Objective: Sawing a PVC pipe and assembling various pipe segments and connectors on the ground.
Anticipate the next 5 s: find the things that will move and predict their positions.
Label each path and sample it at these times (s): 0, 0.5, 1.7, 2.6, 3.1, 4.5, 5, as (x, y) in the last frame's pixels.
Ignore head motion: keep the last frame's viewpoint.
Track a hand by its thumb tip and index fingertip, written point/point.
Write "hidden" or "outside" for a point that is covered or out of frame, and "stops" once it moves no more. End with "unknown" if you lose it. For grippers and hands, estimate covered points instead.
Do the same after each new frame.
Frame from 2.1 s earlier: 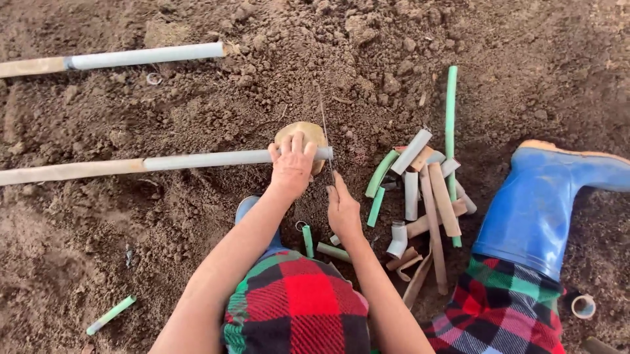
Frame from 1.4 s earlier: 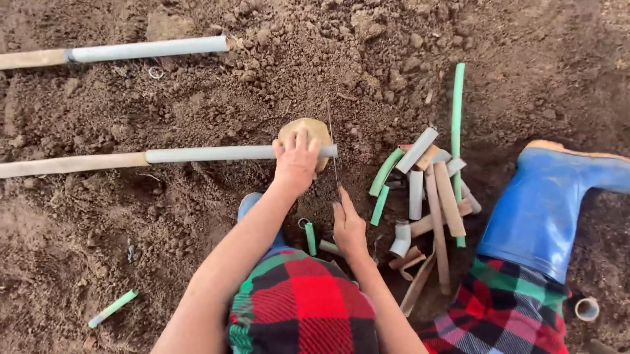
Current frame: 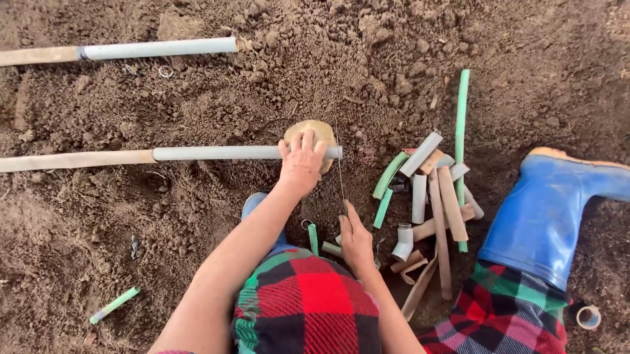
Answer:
thin hand saw with brown handle: (342, 185) (343, 198) (344, 200) (337, 150) (341, 169) (340, 150) (339, 160)
right hand: (344, 219)/(346, 200) (345, 229)/(348, 210) (347, 231)/(351, 212) (341, 178)/(344, 163) (345, 201)/(347, 184) (343, 183)/(346, 167) (340, 190)/(344, 174)

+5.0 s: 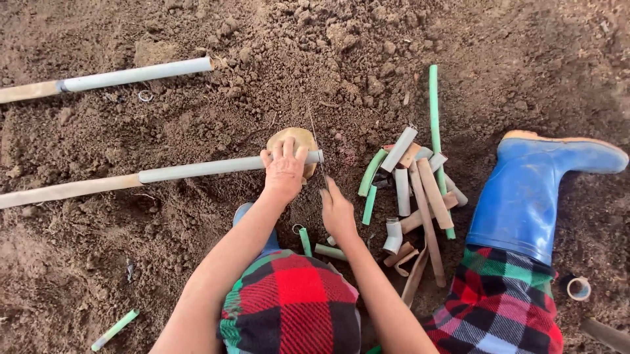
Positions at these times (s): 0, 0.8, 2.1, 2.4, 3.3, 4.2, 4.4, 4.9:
thin hand saw with brown handle: (321, 162) (322, 161) (323, 165) (327, 182) (324, 172) (330, 193) (335, 196) (322, 160)
left hand: (303, 180)/(299, 158) (303, 179)/(300, 160) (303, 178)/(301, 159) (304, 177)/(301, 160) (301, 176)/(300, 162) (305, 171)/(305, 157) (307, 166)/(304, 159) (306, 177)/(302, 160)
right hand: (325, 192)/(328, 176) (327, 190)/(330, 175) (329, 194)/(333, 179) (330, 209)/(333, 194) (329, 202)/(332, 187) (333, 222)/(335, 205) (341, 219)/(342, 205) (330, 190)/(330, 173)

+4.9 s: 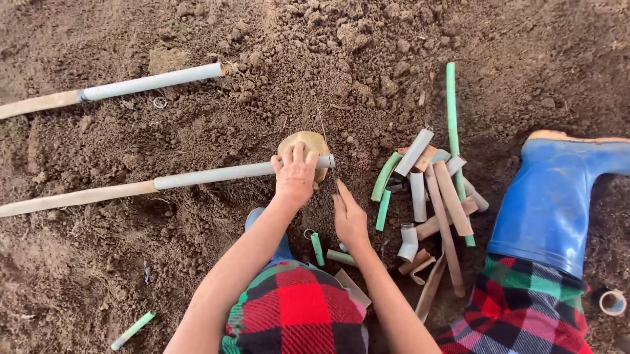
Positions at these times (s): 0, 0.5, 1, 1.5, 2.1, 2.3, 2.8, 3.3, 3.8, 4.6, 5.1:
thin hand saw with brown handle: (332, 166) (330, 160) (331, 161) (335, 176) (337, 182) (333, 166) (332, 163) (336, 182) (342, 209) (342, 205) (339, 194)
right hand: (339, 197)/(339, 179) (337, 188)/(338, 173) (337, 188)/(338, 172) (342, 204)/(342, 187) (342, 213)/(343, 195) (340, 194)/(341, 176) (338, 190)/(339, 174) (341, 207)/(342, 191) (349, 235)/(348, 216) (348, 233)/(348, 214) (345, 223)/(346, 204)

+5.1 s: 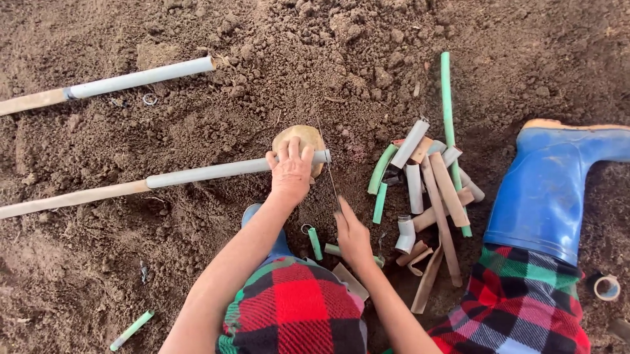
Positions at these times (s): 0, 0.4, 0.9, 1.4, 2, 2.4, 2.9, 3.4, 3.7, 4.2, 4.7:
thin hand saw with brown handle: (334, 187) (325, 154) (328, 169) (337, 200) (337, 206) (328, 166) (328, 161) (328, 159) (337, 198) (338, 197) (330, 195)
right hand: (340, 216)/(341, 196) (330, 179)/(331, 165) (335, 197)/(335, 182) (345, 229)/(344, 210) (344, 239)/(343, 219) (333, 193)/(336, 177) (335, 189)/(336, 173) (333, 186)/(336, 171) (345, 226)/(344, 207) (345, 229)/(343, 210) (333, 229)/(333, 211)

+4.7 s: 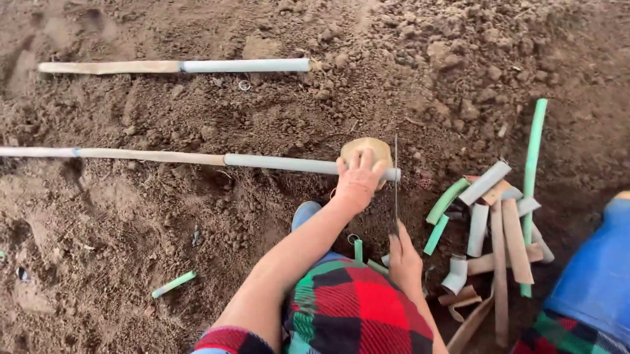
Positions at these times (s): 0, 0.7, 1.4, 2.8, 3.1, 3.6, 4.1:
thin hand saw with brown handle: (397, 206) (401, 219) (400, 186) (402, 169) (399, 189) (393, 165) hidden
gray PVC pipe joined to a long tan hose: (307, 166) (307, 162) (308, 162) (309, 161) (313, 160) (316, 161) (303, 180)
left hand: (380, 180)/(377, 168) (388, 178)/(381, 166) (374, 186)/(382, 166) (379, 184)/(384, 157) (379, 182)/(385, 153) (377, 181)/(383, 155) (365, 187)/(369, 163)
right hand: (392, 241)/(396, 224) (403, 253)/(406, 234) (405, 220)/(408, 204) (410, 198)/(412, 181) (411, 226)/(412, 208) (410, 198)/(411, 180) (399, 298)/(401, 280)

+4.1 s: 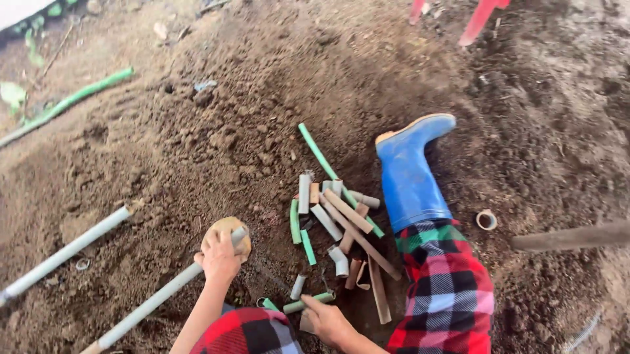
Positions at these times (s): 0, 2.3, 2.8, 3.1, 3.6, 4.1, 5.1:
gray PVC pipe joined to a long tan hose: (172, 287) (169, 182) stops
right hand: (309, 314)/(304, 300) (589, 151)/(588, 150) outside outside outside outside outside

